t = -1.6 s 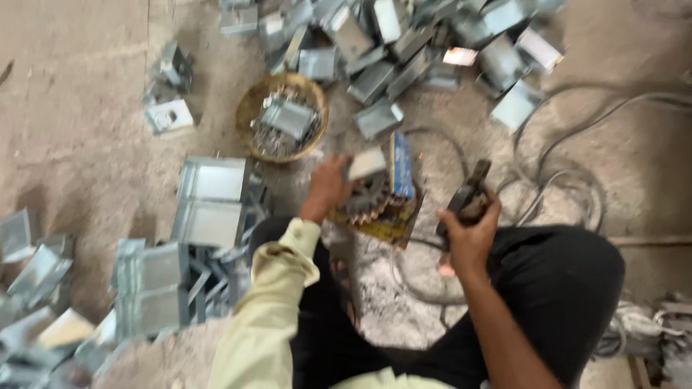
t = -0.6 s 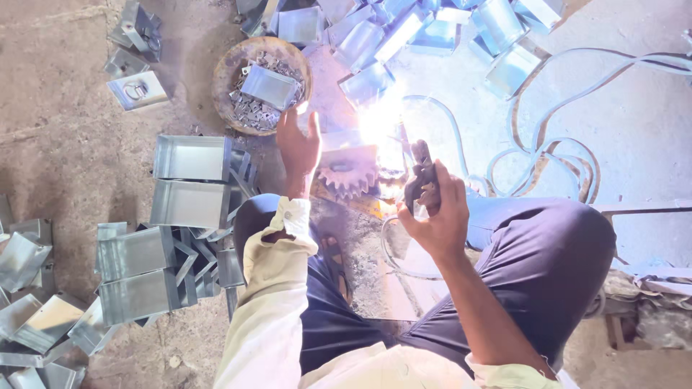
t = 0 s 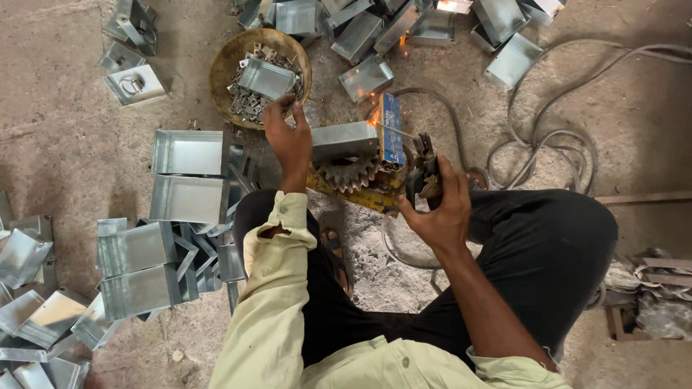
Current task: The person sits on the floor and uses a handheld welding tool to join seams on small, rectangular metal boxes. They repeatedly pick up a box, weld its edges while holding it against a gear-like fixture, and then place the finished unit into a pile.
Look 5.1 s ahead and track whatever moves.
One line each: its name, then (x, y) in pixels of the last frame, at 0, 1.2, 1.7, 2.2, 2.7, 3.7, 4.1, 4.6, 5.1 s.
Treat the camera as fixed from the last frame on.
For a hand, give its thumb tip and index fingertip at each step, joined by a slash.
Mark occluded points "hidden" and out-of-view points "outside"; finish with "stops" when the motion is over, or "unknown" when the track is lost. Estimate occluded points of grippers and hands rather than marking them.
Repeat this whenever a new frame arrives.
black welding electrode holder: (424, 175) (440, 174) (432, 176) (422, 180) (422, 176) (444, 173) (443, 175) (433, 174) (433, 173)
rectangular sheet metal box: (344, 142) (352, 143) (331, 129) (332, 126) (330, 123) (333, 127) (343, 130) (355, 141) (353, 142)
left hand: (297, 104)/(291, 99) (347, 152)/(343, 133) (335, 128)/(323, 126) (333, 128)/(328, 131) (314, 130)/(312, 138) (345, 153)/(339, 145) (334, 137)/(338, 121) (347, 134)/(349, 119) (332, 118)/(332, 101)
right hand: (404, 196)/(440, 153) (415, 194)/(457, 154) (408, 197)/(450, 156) (403, 202)/(437, 160) (406, 201)/(439, 159) (417, 191)/(461, 153) (417, 193)/(459, 155) (411, 196)/(448, 155) (411, 196)/(447, 155)

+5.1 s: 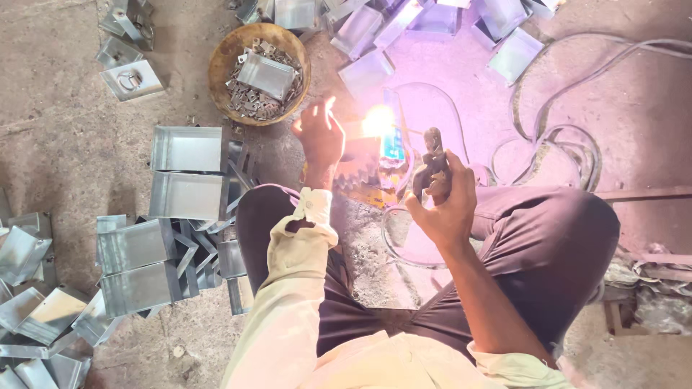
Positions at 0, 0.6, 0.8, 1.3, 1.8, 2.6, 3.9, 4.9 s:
black welding electrode holder: (431, 169) (433, 168) (449, 169) (442, 170) (436, 167) (433, 165) (460, 159) (448, 168)
rectangular sheet metal box: (351, 140) (351, 140) (353, 137) (354, 135) (354, 134) (354, 134) (354, 134) (336, 120)
left hand: (330, 115)/(331, 98) (319, 117)/(321, 99) (340, 128)/(343, 117) (337, 128)/(339, 114) (331, 122)/(331, 99) (323, 114)/(320, 95) (326, 98)/(325, 83) (336, 120)/(338, 122)
right hand: (410, 192)/(445, 151) (412, 191)/(448, 151) (422, 180)/(466, 152) (415, 186)/(458, 150) (416, 190)/(454, 151) (412, 189)/(446, 145) (427, 177)/(482, 143) (423, 183)/(468, 152)

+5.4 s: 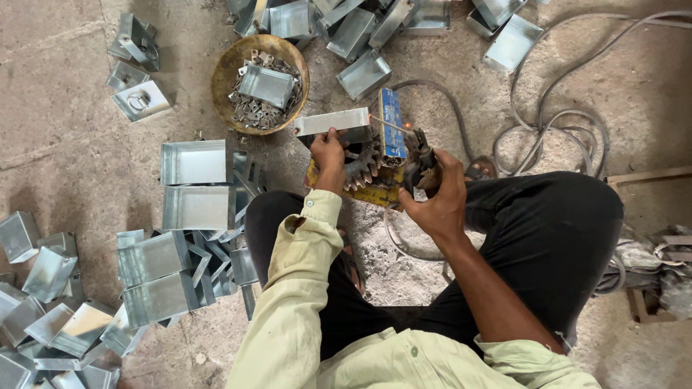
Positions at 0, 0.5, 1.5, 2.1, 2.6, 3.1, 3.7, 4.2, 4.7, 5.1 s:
black welding electrode holder: (422, 166) (419, 168) (418, 168) (437, 160) (443, 165) (454, 151) (407, 158) (433, 186) (454, 147) (463, 112)
rectangular sheet metal box: (333, 125) (332, 126) (336, 125) (335, 123) (342, 140) (69, 196) hidden hidden hidden hidden
rectangular sheet metal box: (251, 299) (251, 299) (251, 299) (251, 299) (251, 299) (251, 299) (251, 299) (243, 314) (140, 335) (320, 187)
left hand: (333, 129)/(338, 130) (334, 125)/(341, 131) (336, 128)/(340, 129) (335, 127)/(336, 128) (339, 125)/(338, 130) (82, 234)/(59, 222) (292, 312)/(290, 311) (230, 302)/(235, 298) (142, 322)/(150, 314) (328, 162)/(334, 153)
right hand: (404, 187)/(435, 149) (404, 189)/(433, 152) (403, 190)/(428, 152) (411, 179)/(452, 145) (417, 184)/(460, 151) (432, 168)/(464, 142) (387, 176)/(415, 141) (434, 165)/(435, 163) (475, 113)/(453, 130) (440, 140)/(471, 103)

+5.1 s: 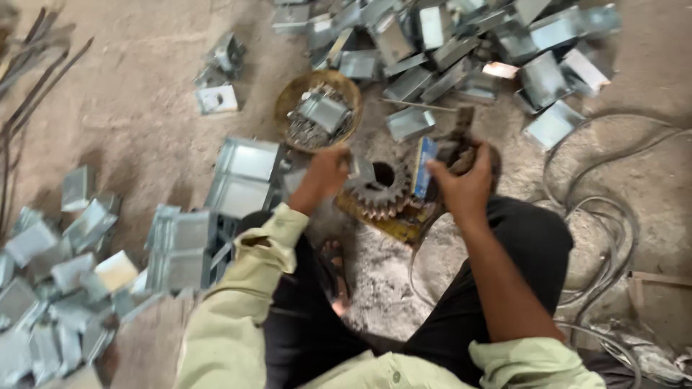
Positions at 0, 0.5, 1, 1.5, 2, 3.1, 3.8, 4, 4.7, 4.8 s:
black welding electrode holder: (456, 148) (441, 142) (439, 153) (437, 175) (429, 173) (425, 175) (424, 173) (438, 172) stops
rectangular sheet metal box: (330, 175) (363, 174) (365, 160) (364, 151) (358, 144) (358, 144) (358, 144) (358, 144) (362, 133) (357, 136)
left hand: (343, 161)/(349, 157) (374, 174)/(377, 162) (368, 147)/(370, 148) (362, 142)/(366, 140) (328, 92)/(328, 88) (323, 99)/(323, 97) (324, 100)/(325, 98) (331, 106)/(330, 99) (361, 137)/(360, 136) (357, 142)/(359, 141)
right hand: (433, 164)/(463, 145) (414, 154)/(449, 133) (415, 163)/(448, 145) (417, 185)/(448, 162) (412, 185)/(440, 162) (408, 187)/(436, 161) (412, 189)/(437, 161) stops

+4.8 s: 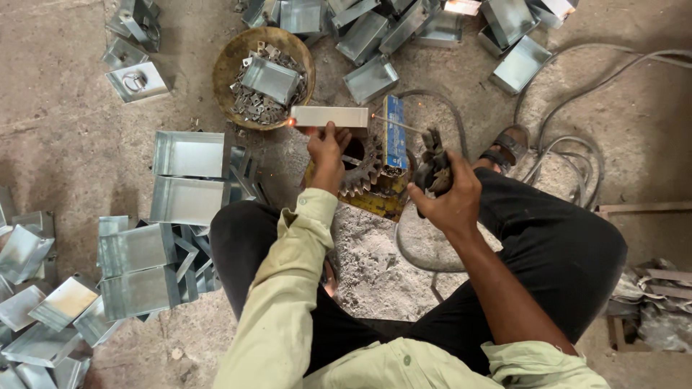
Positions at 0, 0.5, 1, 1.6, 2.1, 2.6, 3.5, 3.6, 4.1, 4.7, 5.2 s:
rectangular sheet metal box: (330, 119) (331, 116) (332, 116) (330, 117) (337, 141) (348, 145) stops
left hand: (331, 122)/(333, 120) (332, 121)/(338, 125) (334, 121)/(335, 123) (332, 122)/(336, 125) (355, 162)/(350, 157) (345, 136)/(347, 128) (313, 122)/(309, 105) (308, 116)/(302, 102) (306, 117)/(302, 104) (306, 115)/(303, 106) (301, 114)/(297, 100)
right hand: (413, 182)/(442, 150) (405, 186)/(433, 150) (407, 186)/(428, 152) (412, 177)/(442, 146) (420, 176)/(454, 146) (416, 179)/(445, 149) stops

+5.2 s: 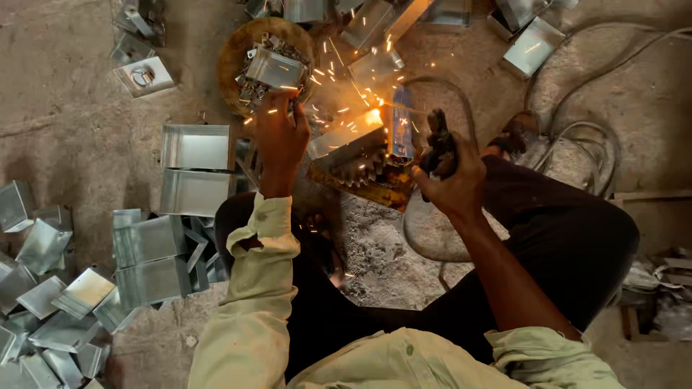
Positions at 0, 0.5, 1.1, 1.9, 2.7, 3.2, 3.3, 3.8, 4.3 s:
black welding electrode holder: (438, 148) (443, 152) (434, 156) (431, 155) (437, 147) (437, 148) (437, 147) (438, 147) (455, 142)
rectangular sheet metal box: (347, 138) (351, 137) (342, 117) stops
left hand: (299, 106)/(294, 92) (356, 143)/(343, 127) (338, 119)/(337, 119) (338, 119)/(345, 123) stops
right hand: (417, 167)/(444, 135) (420, 169)/(448, 136) (416, 176)/(447, 140) (415, 175)/(441, 141) (417, 168)/(444, 133) (416, 167)/(442, 136) (416, 166)/(442, 136) (417, 167)/(435, 140) (428, 159)/(460, 130)

